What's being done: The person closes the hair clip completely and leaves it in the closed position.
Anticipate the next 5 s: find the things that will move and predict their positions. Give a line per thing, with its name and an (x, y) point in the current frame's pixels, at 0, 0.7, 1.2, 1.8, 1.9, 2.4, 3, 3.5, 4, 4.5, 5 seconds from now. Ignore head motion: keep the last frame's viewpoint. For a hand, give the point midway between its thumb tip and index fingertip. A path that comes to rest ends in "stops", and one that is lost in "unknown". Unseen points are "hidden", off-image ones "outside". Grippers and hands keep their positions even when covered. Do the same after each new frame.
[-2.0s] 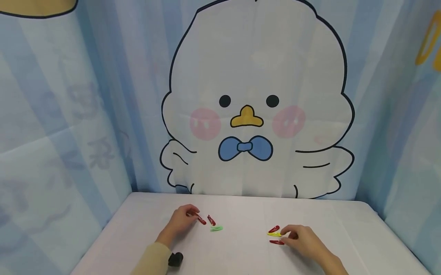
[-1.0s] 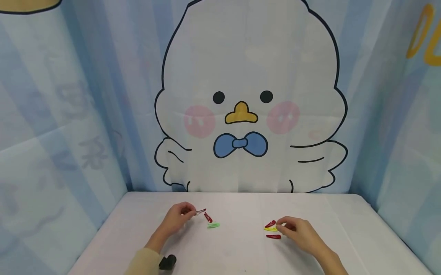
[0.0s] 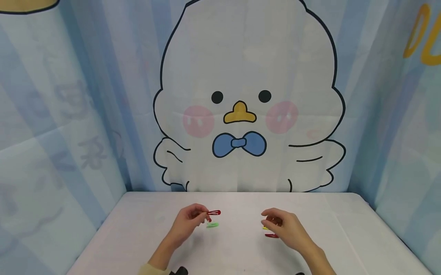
red snap hair clip: (214, 212) (227, 222) (232, 226) (236, 227) (235, 228) (234, 230) (236, 231) (237, 229) (243, 222) (252, 215) (263, 211)
left hand: (210, 211) (222, 219) (228, 223) (232, 224) (232, 225) (231, 227) (233, 229) (228, 224) (219, 220) (209, 217) (208, 218)
right hand: (262, 218) (245, 222) (238, 226) (240, 227) (240, 228) (238, 231) (241, 232) (243, 228) (248, 223) (256, 215) (267, 211)

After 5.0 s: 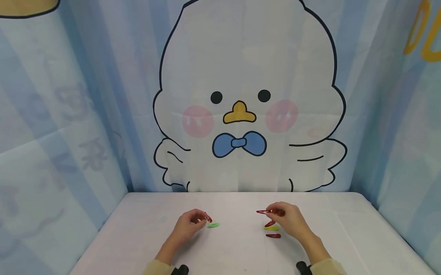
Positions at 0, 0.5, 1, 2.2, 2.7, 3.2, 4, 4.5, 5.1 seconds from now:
green snap hair clip: (214, 225) (214, 225) (213, 225) (214, 224) (222, 221) (229, 226) (234, 229) stops
left hand: (208, 218) (211, 224) (212, 224) (211, 223) (219, 218) (224, 222) (230, 225) (231, 227) (231, 229)
right hand: (268, 212) (269, 213) (269, 214) (272, 211) (257, 212) (242, 219) (238, 229) stops

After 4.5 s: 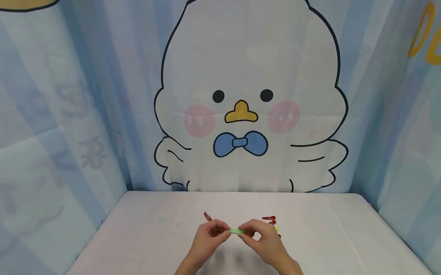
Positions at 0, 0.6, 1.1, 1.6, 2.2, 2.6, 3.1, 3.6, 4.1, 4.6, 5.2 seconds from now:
green snap hair clip: (236, 231) (236, 231) (237, 231) (246, 224) (260, 227) (268, 235) (271, 246) (274, 247) stops
red snap hair clip: (207, 217) (207, 217) (207, 217) (207, 217) (207, 217) (207, 217) (208, 217) (208, 217) (207, 213) (212, 213) (219, 216)
left hand: (232, 227) (232, 229) (232, 227) (217, 217) (204, 207) (206, 210) (206, 212) (207, 215) (206, 213) (210, 213) (215, 215)
right hand: (239, 232) (239, 232) (242, 232) (252, 226) (263, 229) (271, 235) (274, 245) (277, 245) (274, 233) (273, 229) (265, 227)

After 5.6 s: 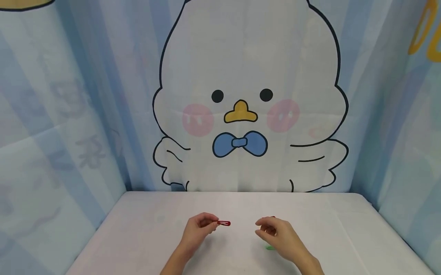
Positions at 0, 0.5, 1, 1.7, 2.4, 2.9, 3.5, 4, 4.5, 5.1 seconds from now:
red snap hair clip: (223, 223) (232, 233) (234, 236) (236, 232) (235, 235) (234, 236) (235, 232) (241, 226) (245, 218) (252, 211)
left hand: (219, 220) (228, 229) (230, 233) (232, 231) (232, 233) (231, 233) (231, 229) (226, 223) (212, 219) (204, 222)
right hand: (256, 228) (241, 232) (238, 235) (240, 231) (241, 235) (239, 236) (241, 232) (246, 228) (250, 220) (256, 212)

